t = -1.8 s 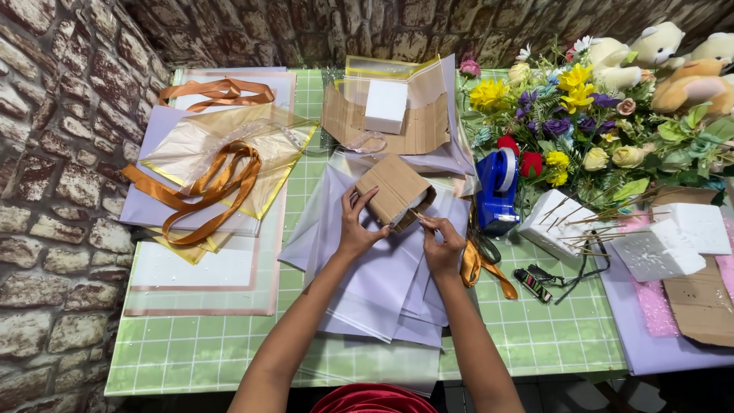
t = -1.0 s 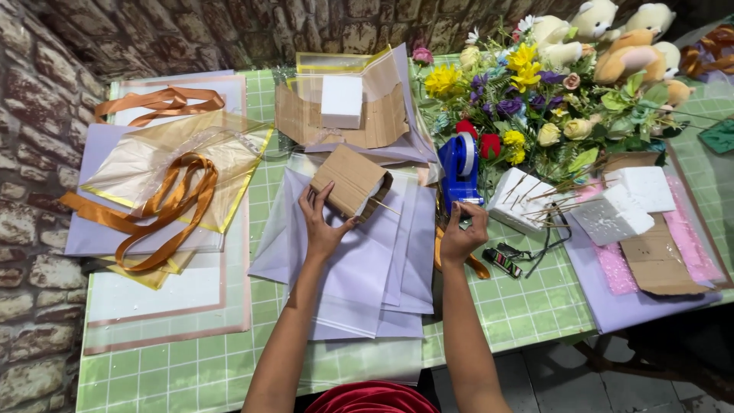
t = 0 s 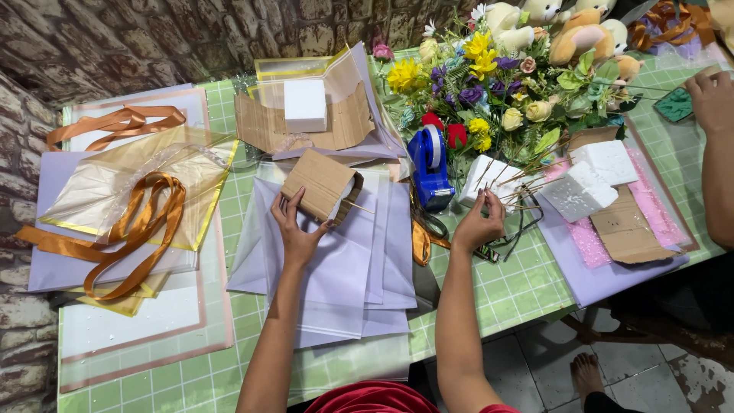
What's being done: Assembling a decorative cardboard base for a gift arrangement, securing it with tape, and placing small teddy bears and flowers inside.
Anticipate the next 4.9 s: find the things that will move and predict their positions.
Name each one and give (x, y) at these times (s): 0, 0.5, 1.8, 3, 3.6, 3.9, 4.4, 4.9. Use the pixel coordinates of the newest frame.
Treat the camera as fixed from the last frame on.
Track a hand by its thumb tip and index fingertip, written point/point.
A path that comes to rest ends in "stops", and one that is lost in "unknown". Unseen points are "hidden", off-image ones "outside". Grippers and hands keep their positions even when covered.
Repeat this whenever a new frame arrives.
thin wooden skewer: (358, 206) (358, 206) (359, 207) (358, 217) (358, 217) (362, 217) (367, 220) (367, 221)
thin wooden skewer: hidden (513, 186) (514, 184) (370, 201) (367, 206) stops
left hand: (336, 220)/(303, 189) (336, 221)/(303, 189) (336, 222)/(303, 190) (330, 228)/(304, 193) (332, 230)/(306, 194) (338, 231)/(311, 197) stops
right hand: (481, 192)/(487, 192) (488, 192)/(489, 192) (489, 194)/(488, 194) (400, 213)/(395, 213) (392, 212)/(388, 214) (394, 212)/(389, 214) (390, 212)/(385, 213) (383, 213)/(377, 212)

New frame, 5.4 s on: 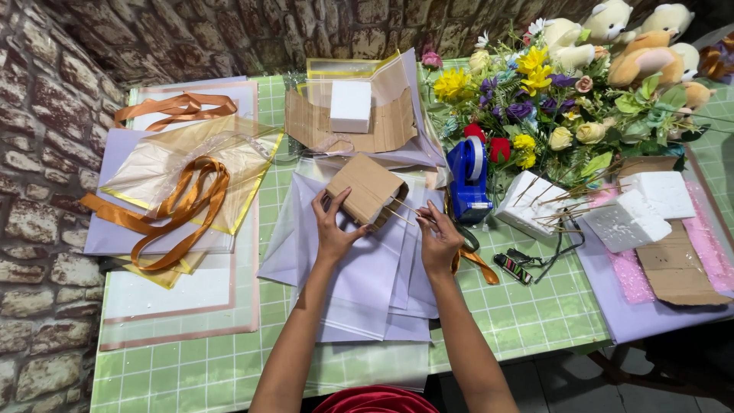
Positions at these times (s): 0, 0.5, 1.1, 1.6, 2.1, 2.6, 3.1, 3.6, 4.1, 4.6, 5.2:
thin wooden skewer: hidden hidden hidden (548, 202) (516, 205) (462, 212) (388, 216) (386, 217) stops
right hand: (420, 214)/(427, 202) (494, 204)/(496, 202) (516, 203)/(525, 202) (526, 206)/(525, 208) (493, 207)/(500, 202) (445, 215)/(491, 200) (408, 227)/(410, 228) (401, 226)/(403, 228) (395, 230)/(396, 237) (399, 228)/(397, 232) (394, 227)/(393, 231)

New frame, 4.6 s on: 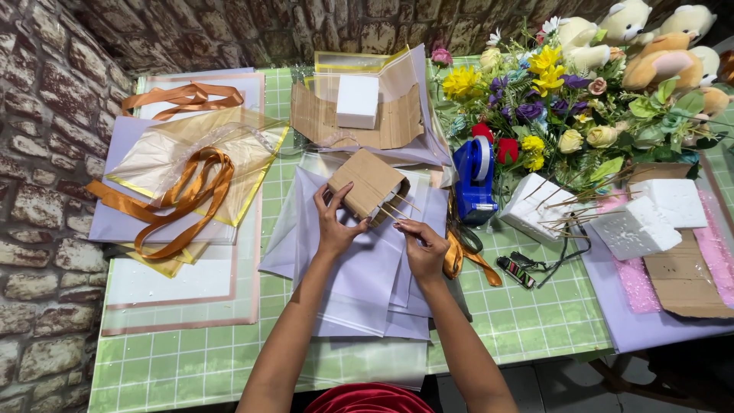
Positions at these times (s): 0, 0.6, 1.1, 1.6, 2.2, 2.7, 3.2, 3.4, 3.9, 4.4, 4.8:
thin wooden skewer: (399, 212) (398, 212) (397, 211) (392, 206) (387, 202) (389, 202) (374, 224) (375, 225) (374, 223) (377, 223) (382, 222)
thin wooden skewer: (408, 203) (408, 204) (410, 204) (401, 198) (396, 193) (398, 193) (385, 221) (386, 221) (385, 220) (389, 219) (393, 221)
thin wooden skewer: (389, 215) (387, 216) (387, 216) (384, 214) (377, 208) (380, 209) (365, 226) (366, 226) (365, 225) (369, 225) (371, 223)
left hand: (372, 221)/(349, 184) (372, 223)/(351, 184) (373, 224)/(352, 185) (364, 216)/(342, 182) (359, 213)/(336, 181) (362, 213)/(339, 181) (347, 206)/(340, 183) stops
right hand: (404, 224)/(401, 229) (399, 223)/(397, 227) (393, 219)/(391, 221) (391, 226)/(399, 218) (398, 225)/(405, 213) (400, 221)/(403, 211) (430, 211)/(426, 207) (429, 209)/(425, 206) (477, 177)/(472, 174) (656, 36)/(650, 40) (666, 54)/(679, 56)

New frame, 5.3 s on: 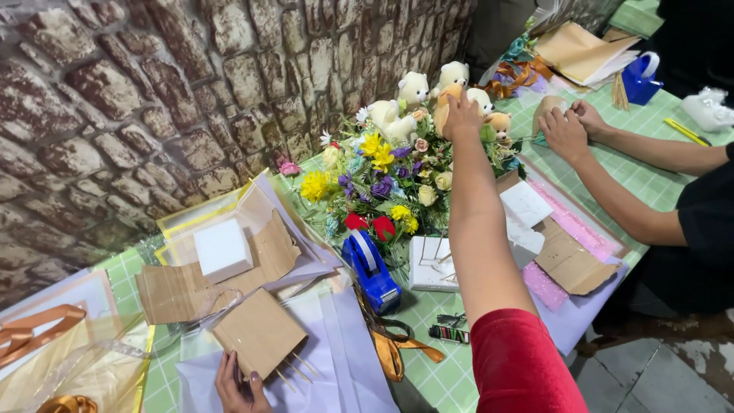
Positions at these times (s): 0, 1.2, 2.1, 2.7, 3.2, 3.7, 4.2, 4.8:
cardboard box with foam inside: (259, 334) (260, 335) (257, 338) (257, 340) (257, 340) (259, 341) (239, 368) (252, 384)
thin wooden skewer: (298, 372) (301, 370) (294, 377) (292, 383) (292, 383) (292, 384) (259, 367) (287, 382)
thin wooden skewer: (307, 364) (310, 362) (304, 369) (303, 377) (303, 377) (304, 378) (271, 363) (296, 374)
thin wooden skewer: (286, 381) (290, 381) (285, 387) (281, 392) (281, 392) (283, 392) (246, 373) (275, 388)
light orange teddy bear: (450, 109) (414, 84) (346, 340) (345, 338) (346, 337) (349, 349) (358, 346) (358, 370)
translucent wrapping sheet: (287, 392) (287, 392) (287, 392) outside outside outside outside outside
left hand: (252, 370)/(231, 355) (252, 376)/(236, 355) (249, 378)/(238, 356) (228, 375)/(207, 372) (236, 412)/(225, 394) (263, 403)/(228, 333) (240, 392)/(205, 374) (270, 409)/(225, 391)
right hand: (454, 125)/(450, 95) (391, 98)/(412, 94) (316, 372)/(373, 328) (317, 366)/(372, 325) (319, 366)/(371, 327) (336, 385)/(378, 332) (334, 377)/(382, 328) (333, 388)/(340, 357)

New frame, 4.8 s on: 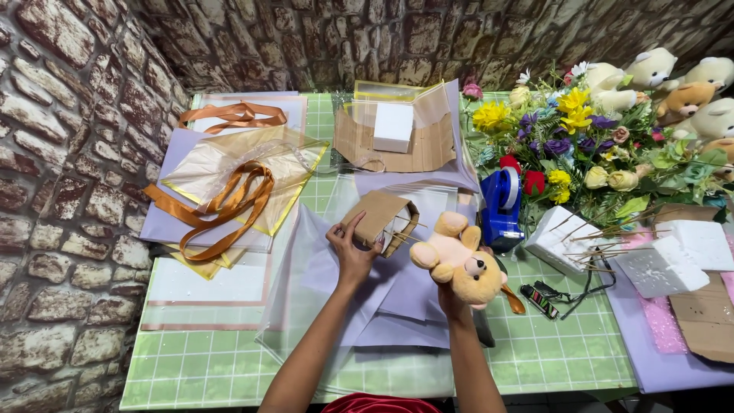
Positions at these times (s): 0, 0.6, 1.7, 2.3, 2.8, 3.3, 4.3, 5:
thin wooden skewer: (412, 236) (407, 230) (415, 227) (417, 227) (418, 228) (413, 221) stops
thin wooden skewer: (392, 235) (387, 230) (399, 240) (402, 242) (405, 245) (402, 239) stops
light orange teddy bear: (460, 262) (452, 262) (453, 243) (452, 250) (456, 248) (460, 248) (450, 245) (449, 244)
left hand: (386, 243)/(362, 214) (379, 235)/(361, 212) (391, 243)/(359, 213) (396, 246)/(361, 215) (399, 251)/(363, 219) (395, 244)/(358, 216) stops
right hand: (433, 261)/(452, 245) (438, 271)/(449, 256) (440, 247)/(484, 235) (440, 256)/(486, 238) (445, 250)/(465, 238) (464, 251)/(460, 238) (453, 242)/(440, 239) (441, 243)/(444, 246)

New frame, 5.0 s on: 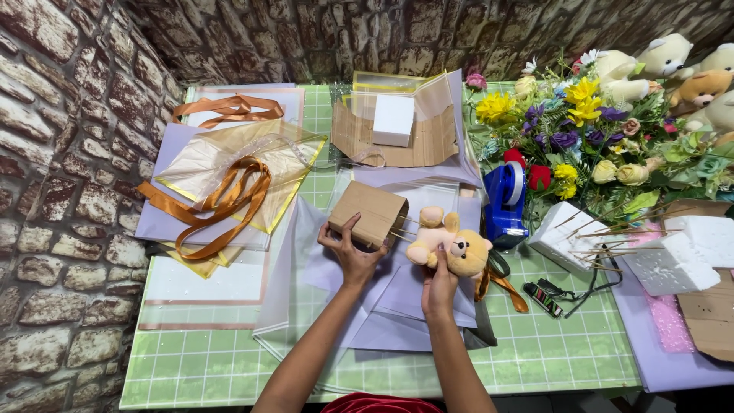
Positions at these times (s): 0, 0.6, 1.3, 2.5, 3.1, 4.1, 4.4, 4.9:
light orange teddy bear: (450, 243) (442, 246) (451, 246) (443, 241) (445, 239) (434, 240) (432, 237) (427, 233)
right hand: (441, 243)/(444, 245) (430, 245)/(440, 240) (444, 248)/(446, 239) (449, 248)/(432, 234) (440, 241)/(435, 236) (421, 239)/(432, 235) stops

